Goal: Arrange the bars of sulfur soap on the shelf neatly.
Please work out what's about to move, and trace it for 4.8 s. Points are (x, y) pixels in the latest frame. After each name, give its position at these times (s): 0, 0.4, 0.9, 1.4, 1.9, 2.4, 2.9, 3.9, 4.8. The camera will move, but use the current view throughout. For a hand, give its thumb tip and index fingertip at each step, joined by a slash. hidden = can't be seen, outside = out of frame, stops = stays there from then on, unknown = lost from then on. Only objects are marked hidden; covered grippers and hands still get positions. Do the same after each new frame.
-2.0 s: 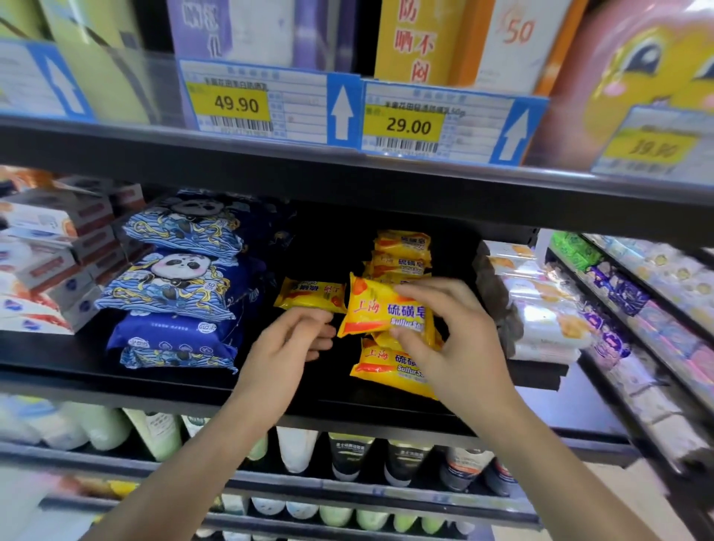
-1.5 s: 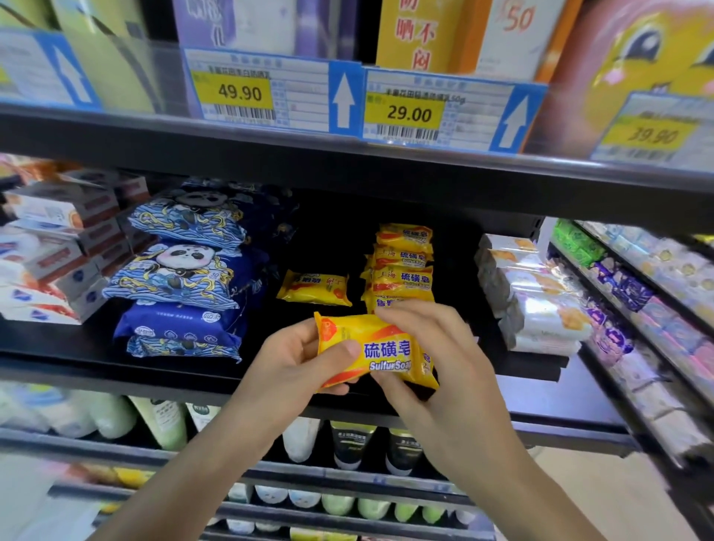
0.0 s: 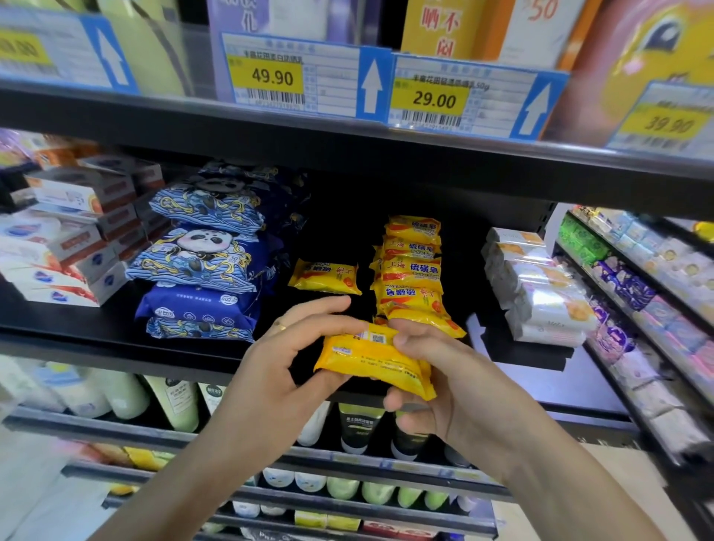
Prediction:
yellow sulfur soap bar: (376, 359) (379, 343) (384, 343) (373, 355) (365, 375) (360, 327) (341, 256) (320, 262) (326, 265)
left hand: (350, 369)/(367, 324) (297, 353)/(330, 305) (308, 341)/(344, 341) (323, 304)/(355, 340) (350, 361)/(351, 333) (331, 315)/(336, 300) (349, 347)/(347, 311) (338, 346)/(334, 323) (345, 322)/(343, 302)
right hand: (391, 339)/(383, 319) (392, 348)/(400, 301) (391, 362)/(393, 331) (388, 380)/(388, 344) (367, 417)/(359, 367) (361, 348)/(347, 298) (341, 269)/(332, 234) (320, 277)/(312, 244) (403, 338)/(415, 282)

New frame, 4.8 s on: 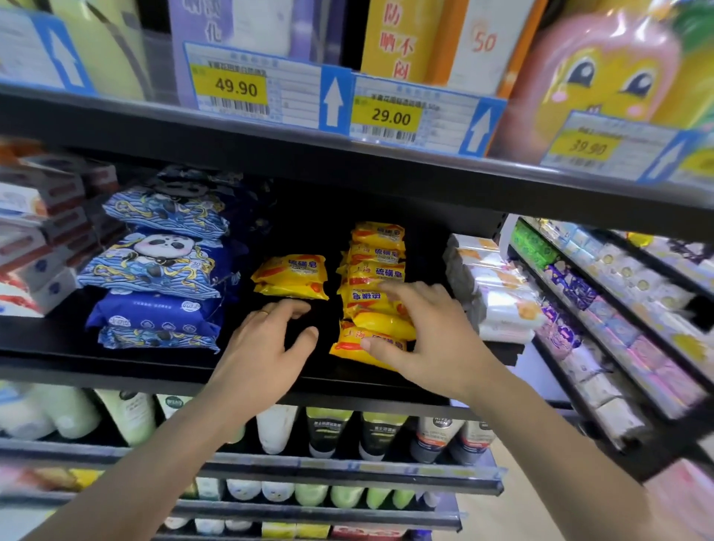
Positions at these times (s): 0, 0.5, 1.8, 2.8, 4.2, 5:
yellow sulfur soap bar: (386, 325) (385, 322) (357, 322) (367, 325) (374, 328) (350, 333)
left hand: (312, 326)/(309, 306) (322, 351)/(324, 330) (353, 318)/(356, 309) (348, 345)/(356, 312) (324, 296)/(330, 326) (340, 316)/(335, 306)
right hand: (368, 340)/(379, 286) (390, 335)/(384, 303) (377, 343)/(372, 306) (407, 280)/(371, 319) (380, 350)/(381, 321) (350, 365)/(355, 325)

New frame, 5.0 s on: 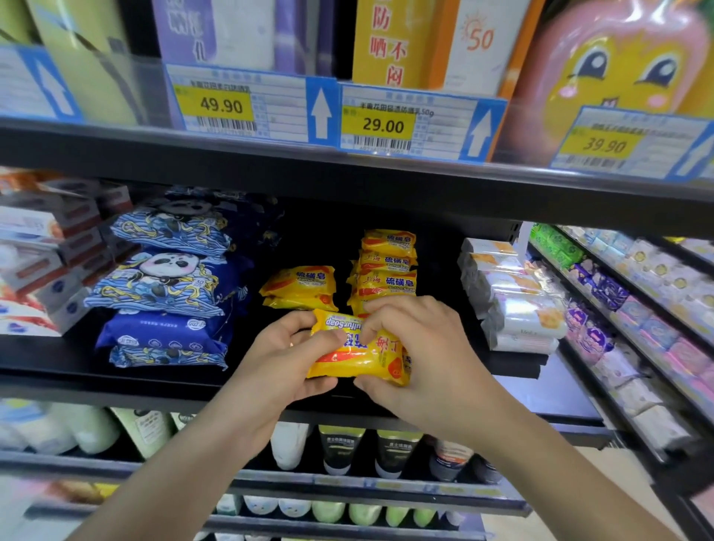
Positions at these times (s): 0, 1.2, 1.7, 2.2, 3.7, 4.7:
yellow sulfur soap bar: (357, 349) (285, 317) (284, 325) stops
yellow sulfur soap bar: (377, 368) (377, 368) (377, 368) (377, 368) (370, 353) (380, 369)
left hand: (345, 331)/(341, 320) (323, 384)/(323, 361) (323, 384)/(323, 361) (330, 376)/(331, 357) (361, 361)/(356, 343) (361, 381)/(369, 347)
right hand: (357, 384)/(361, 341) (284, 326)/(283, 300) (325, 319)/(322, 306) (393, 388)/(400, 325) (413, 383)/(409, 306) (386, 346)/(367, 370)

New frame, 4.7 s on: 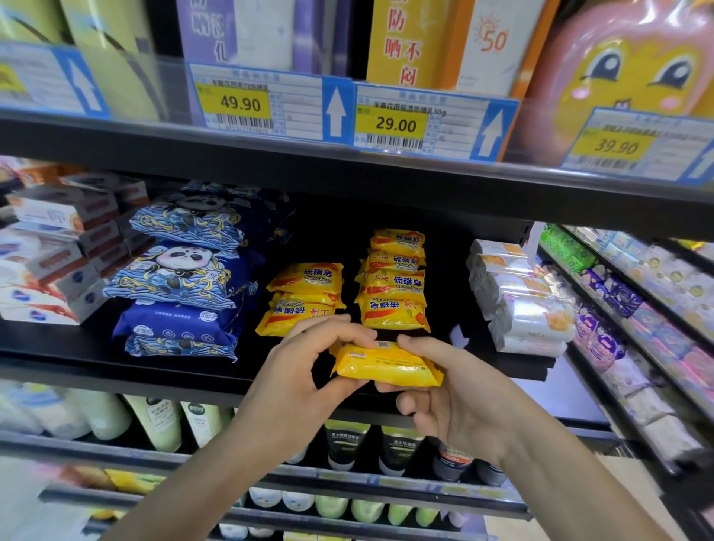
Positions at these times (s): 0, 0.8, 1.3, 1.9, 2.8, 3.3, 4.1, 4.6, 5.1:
yellow sulfur soap bar: (386, 365) (404, 341) (380, 360) (370, 358) (299, 304) stops
yellow sulfur soap bar: (393, 311) (393, 311) (393, 311) (393, 311) (393, 311) (393, 311) (396, 338) (395, 353) (391, 347)
left hand: (367, 377)/(376, 343) (331, 328)/(347, 346) (360, 322)/(372, 356) (355, 342)/(363, 349) (325, 385)/(320, 353) (354, 379)/(350, 348) (354, 379)/(353, 352) (357, 347)/(355, 338) (377, 354)/(381, 333)
right hand: (393, 342)/(373, 366) (406, 358)/(405, 334) (396, 380)/(387, 345) (374, 393)/(375, 345) (297, 314)/(297, 292) (394, 334)/(391, 303) (399, 355)/(393, 319) (397, 375)/(390, 336) (382, 379)/(392, 319)

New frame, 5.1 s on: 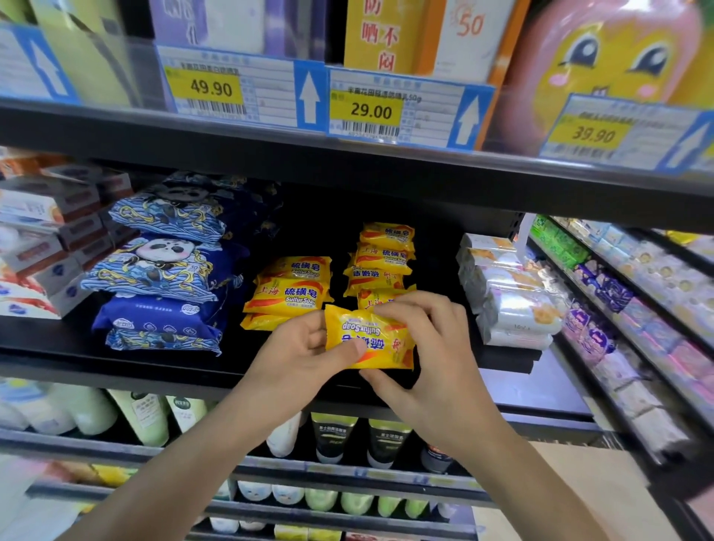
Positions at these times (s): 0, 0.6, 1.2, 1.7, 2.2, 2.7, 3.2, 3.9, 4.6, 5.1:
yellow sulfur soap bar: (369, 338) (367, 336) (362, 352) (376, 341) (377, 330) (365, 349) (350, 352) (305, 256) (294, 257) (294, 257)
left hand: (361, 347)/(365, 326) (353, 359)/(356, 327) (350, 363)/(357, 317) (309, 327)/(322, 303) (321, 304)/(337, 335) (352, 319)/(365, 348) (337, 337)/(344, 340) (320, 373)/(325, 349) (319, 375)/(324, 348) (341, 366)/(344, 347)
right hand: (365, 371)/(376, 312) (426, 298)/(391, 337) (382, 340)/(369, 352) (396, 350)/(390, 340) (395, 352)/(396, 324) (396, 371)/(383, 342) (357, 393)/(358, 343) (314, 276)/(305, 242) (341, 264)/(325, 243) (392, 333)/(387, 302)

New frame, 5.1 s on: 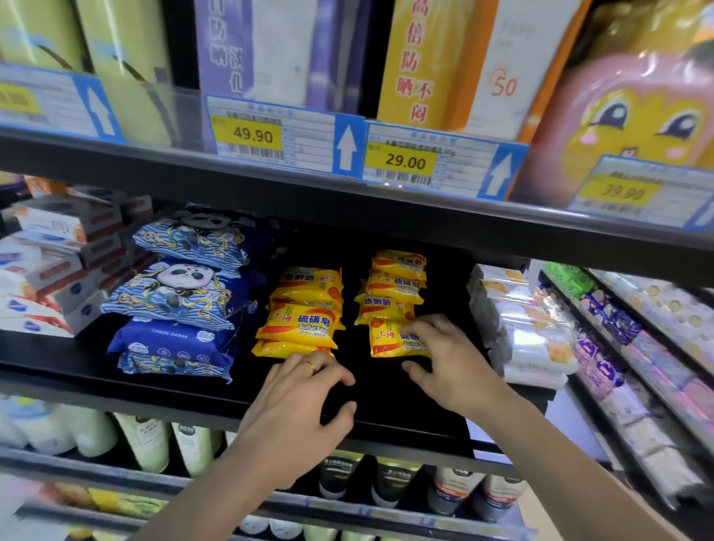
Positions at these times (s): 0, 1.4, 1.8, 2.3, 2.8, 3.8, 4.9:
yellow sulfur soap bar: (400, 338) (374, 376) (376, 375) (377, 401) (393, 387) (388, 393) (350, 369)
left hand: (354, 401)/(356, 379) (366, 386)/(367, 360) (362, 396)/(361, 365) (357, 411)/(372, 373) (312, 378)/(334, 353) (363, 349)/(370, 384) (321, 357)/(323, 350)
right hand: (404, 365)/(399, 333) (394, 415)/(417, 340) (424, 345)/(384, 384) (383, 378)/(365, 399) (398, 391)/(393, 382) (398, 416)/(401, 380) (353, 395)/(349, 339)

